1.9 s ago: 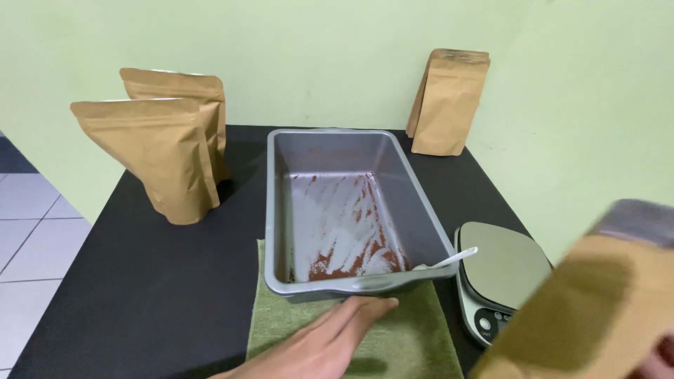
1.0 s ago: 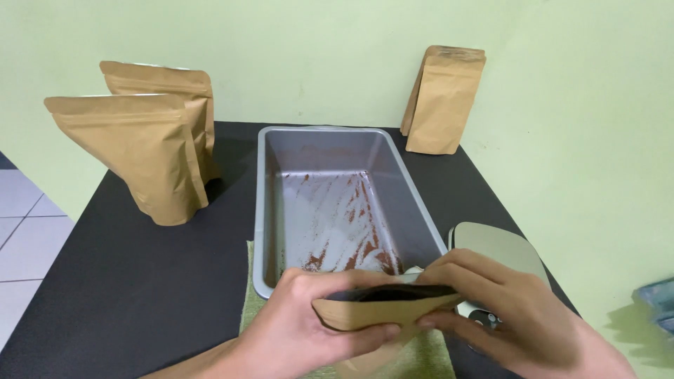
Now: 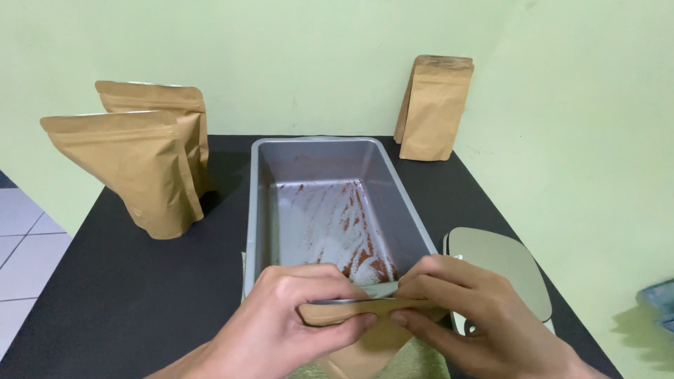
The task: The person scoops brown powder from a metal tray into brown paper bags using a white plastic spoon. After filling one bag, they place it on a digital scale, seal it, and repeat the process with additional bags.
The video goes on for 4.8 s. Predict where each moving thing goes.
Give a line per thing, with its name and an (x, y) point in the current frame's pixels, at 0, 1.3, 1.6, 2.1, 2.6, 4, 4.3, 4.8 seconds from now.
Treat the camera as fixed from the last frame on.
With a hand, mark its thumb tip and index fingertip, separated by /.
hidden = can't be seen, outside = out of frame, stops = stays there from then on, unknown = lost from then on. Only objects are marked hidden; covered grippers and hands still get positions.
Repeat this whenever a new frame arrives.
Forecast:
brown paper pouch: (371, 339) (368, 337) (360, 339) (370, 340) (380, 330) (129, 276) (91, 236) (102, 222)
brown paper pouch: (174, 103) (174, 103) (174, 103) (174, 103) (174, 103) (174, 103) (174, 103) (163, 95)
left hand: (373, 316)/(370, 312) (356, 299)/(362, 310) (367, 314)/(362, 301) (365, 309)/(352, 315) (375, 330)/(349, 308) (35, 228)/(54, 213) (27, 189)/(40, 182) (34, 187)/(47, 157)
right hand: (396, 316)/(398, 309) (401, 293)/(400, 304) (379, 299)/(385, 298) (403, 313)/(418, 315) (434, 301)/(447, 304) (399, 196)/(374, 174) (199, 64)/(196, 58) (186, 65)/(184, 73)

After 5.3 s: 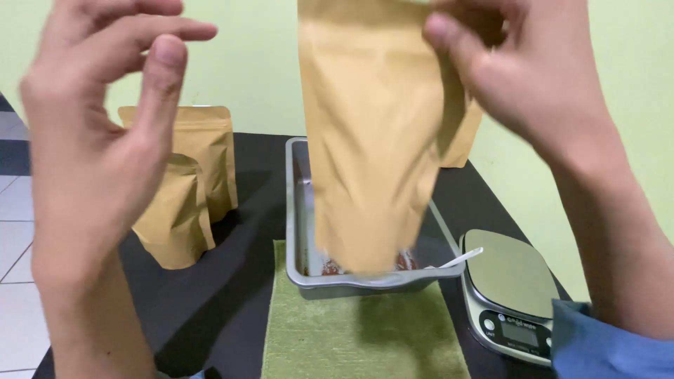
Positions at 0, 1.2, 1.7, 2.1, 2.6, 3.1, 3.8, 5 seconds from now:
brown paper pouch: hidden (396, 313) (411, 317) (471, 282) (455, 157) (463, 125) (394, 155) (371, 138)
left hand: (178, 34)/(201, 29) (415, 270)/(409, 282) (405, 244)/(392, 273) (465, 251)/(478, 163) (508, 180)/(442, 97) (421, 119)/(320, 63) (300, 155)/(297, 135) (378, 174)/(348, 111)

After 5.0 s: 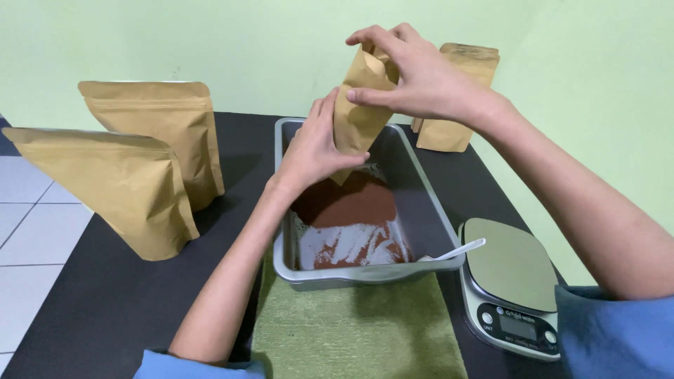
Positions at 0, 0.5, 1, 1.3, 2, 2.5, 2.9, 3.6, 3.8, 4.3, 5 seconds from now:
brown paper pouch: (363, 114) (375, 115) (407, 106) (400, 109) (403, 98) (399, 133) (513, 55) (471, 128) stops
brown paper pouch: (166, 125) (166, 125) (166, 125) (166, 125) (166, 125) (166, 125) (166, 125) (179, 57) (256, 28) (462, 295) (397, 313)
left hand: (371, 155)/(339, 84) (371, 155)/(360, 92) (372, 142)/(347, 80) (372, 147)/(353, 90) (386, 166)/(358, 81) (373, 114)/(428, 108) (229, 83)/(211, 17) (117, 60)/(144, 47) (169, 52)/(199, 38) (435, 247)/(453, 240) (432, 265)/(408, 280)
right hand: (350, 94)/(351, 45) (377, 101)/(404, 22) (404, 73)/(436, 43) (404, 74)/(435, 44) (396, 108)/(428, 39) (420, 130)/(422, 129) (511, 89)/(505, 101) (475, 166)/(482, 175) (537, 133)/(528, 140) (520, 257)/(570, 223) (456, 297)/(459, 278)

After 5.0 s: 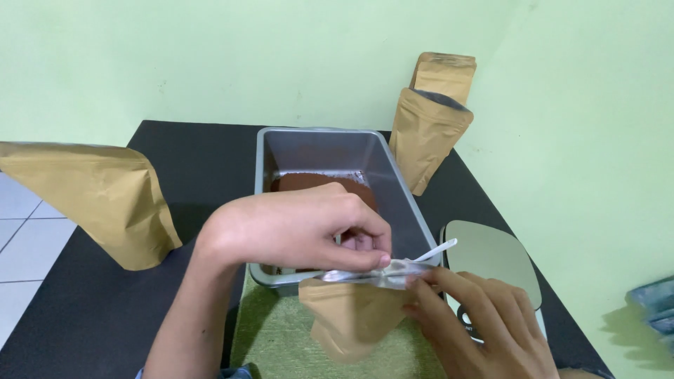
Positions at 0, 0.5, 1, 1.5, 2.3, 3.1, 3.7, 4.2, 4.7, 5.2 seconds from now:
brown paper pouch: (358, 311) (358, 319) (391, 305) (424, 216) (405, 99) (409, 156) (371, 137) (376, 126) (338, 104) (349, 116)
left hand: (387, 263)/(368, 278) (371, 266)/(348, 261) (381, 222)/(368, 238) (408, 252)/(454, 126) (406, 84)/(352, 42) (279, 121)/(265, 111) (276, 105)/(267, 95) (365, 168)/(327, 89) (350, 150)/(330, 92) (352, 152)/(332, 84)
right hand: (414, 293)/(416, 275) (433, 284)/(412, 284) (441, 310)/(455, 299) (510, 169)/(523, 151) (471, 139)/(438, 131) (435, 137)/(444, 116) (390, 109)/(395, 92) (379, 101)/(376, 72) (328, 104)/(339, 20) (349, 101)/(366, 45)

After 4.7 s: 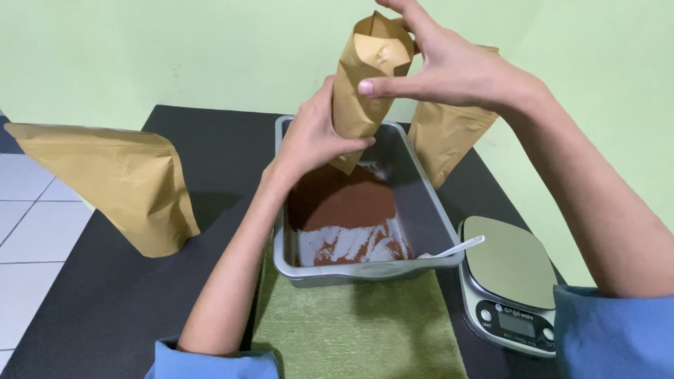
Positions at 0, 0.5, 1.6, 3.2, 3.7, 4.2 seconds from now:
brown paper pouch: (122, 187) (122, 187) (122, 187) (122, 187) (136, 187) (102, 145)
brown paper pouch: (366, 93) (378, 105) (409, 98) (489, 90) (528, 117) (502, 141)
left hand: (374, 142)/(355, 79) (377, 143)/(357, 71) (363, 138)/(355, 92) (330, 87)/(393, 20) (104, 156)/(77, 118) (66, 84)/(94, 93)
right hand: (362, 92)/(374, 0) (378, 90)/(397, 30) (419, 60)/(449, 47) (497, 117)/(501, 128) (523, 146)/(518, 149) (510, 169)/(511, 196)

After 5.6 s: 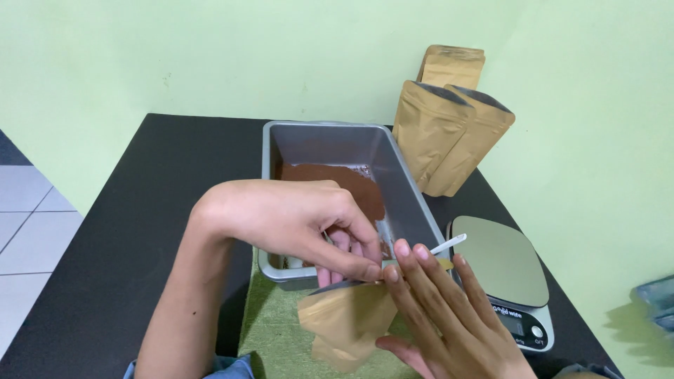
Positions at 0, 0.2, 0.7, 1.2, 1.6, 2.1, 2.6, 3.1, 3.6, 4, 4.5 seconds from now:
brown paper pouch: (350, 321) (351, 324) (354, 331) (373, 323) (435, 266) (404, 120) (402, 114) (435, 148) (367, 119) (393, 116) (389, 127)
left hand: (379, 276)/(351, 292) (376, 286)/(363, 297) (371, 281)/(341, 282) (360, 237)/(337, 238) (375, 258)/(437, 150) (438, 147)/(400, 62) (394, 103)/(304, 62) (204, 23)/(160, 5) (210, 23)/(166, 2) (211, 20)/(170, 2) (308, 63)/(244, 6)
right hand: (368, 337)/(389, 265) (367, 341)/(387, 270) (426, 292)/(405, 292) (408, 347)/(415, 324) (492, 220)/(495, 213) (488, 132)/(457, 92) (473, 146)/(466, 140) (468, 130)/(486, 102) (390, 94)/(398, 68) (412, 93)/(415, 59) (399, 101)/(395, 66)

